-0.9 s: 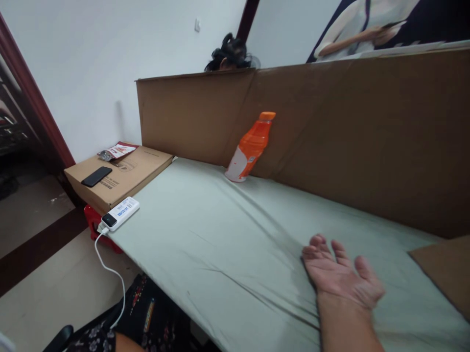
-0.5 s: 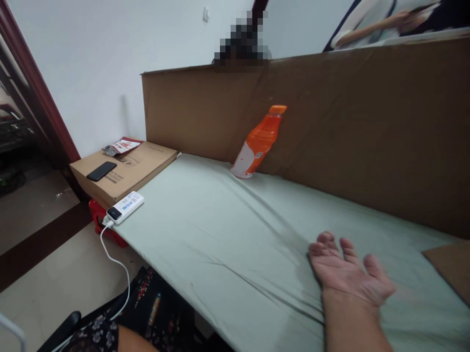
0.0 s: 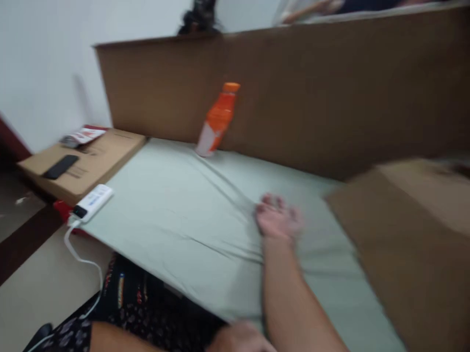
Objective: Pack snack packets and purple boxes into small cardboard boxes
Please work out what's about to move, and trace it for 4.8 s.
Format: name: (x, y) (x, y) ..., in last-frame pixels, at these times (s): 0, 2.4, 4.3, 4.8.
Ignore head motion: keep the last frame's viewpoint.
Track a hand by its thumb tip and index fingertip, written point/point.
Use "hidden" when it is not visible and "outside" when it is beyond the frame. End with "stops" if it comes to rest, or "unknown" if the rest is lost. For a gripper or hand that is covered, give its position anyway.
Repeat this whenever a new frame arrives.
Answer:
small open cardboard box: hidden (297, 232) hidden (206, 210)
orange-red and white snack pouch: hidden (290, 247) (290, 247) (194, 220)
left hand: outside/(280, 333) (206, 250)/(189, 201) unknown
right hand: (286, 200)/(277, 198) (414, 306)/(360, 284) (231, 155)/(225, 156) (213, 216)/(201, 213)

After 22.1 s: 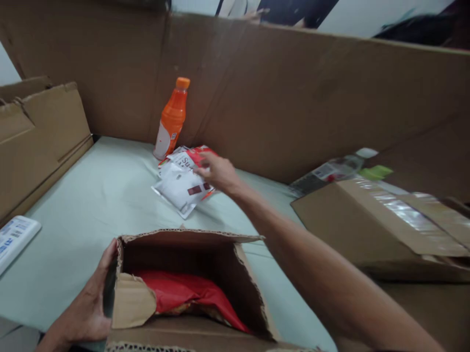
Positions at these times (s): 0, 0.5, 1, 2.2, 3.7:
small cardboard box with torn flap: (187, 293) (183, 291) (188, 284) (90, 147) (93, 135)
small brown cardboard box: (360, 227) (360, 227) (360, 227) (360, 227) (405, 265)
bunch of large white sachets: (182, 184) (174, 194) stops
red snack bag: (187, 296) (174, 290) hidden (188, 174) (188, 174)
left hand: (131, 324)/(110, 245) (132, 321)/(112, 243) (124, 315)/(113, 245) (88, 164)/(65, 154) (183, 316)/(190, 270)
right hand: (198, 170)/(195, 165) (193, 304)/(183, 301) unknown

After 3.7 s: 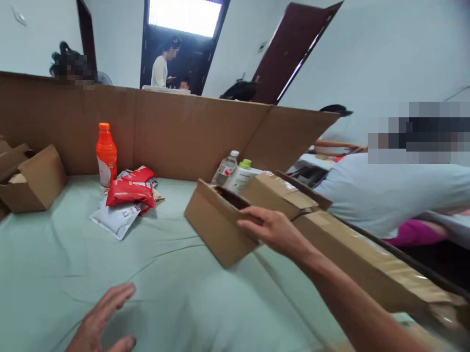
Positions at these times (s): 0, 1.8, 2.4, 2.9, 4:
small brown cardboard box: (224, 223) (125, 293) (115, 302) (114, 303) outside
small white sachets with dark red print: hidden (143, 175) (93, 193) stops
red and yellow snack bag: hidden (117, 298) (117, 298) (125, 242) (134, 177)
left hand: (126, 329)/(128, 281) outside/(61, 276) outside/(71, 273) outside/(72, 276) outside
right hand: (238, 221)/(235, 220) (154, 182)/(151, 184) (133, 271)/(116, 269) (133, 225)/(138, 230) (158, 221)/(158, 220)

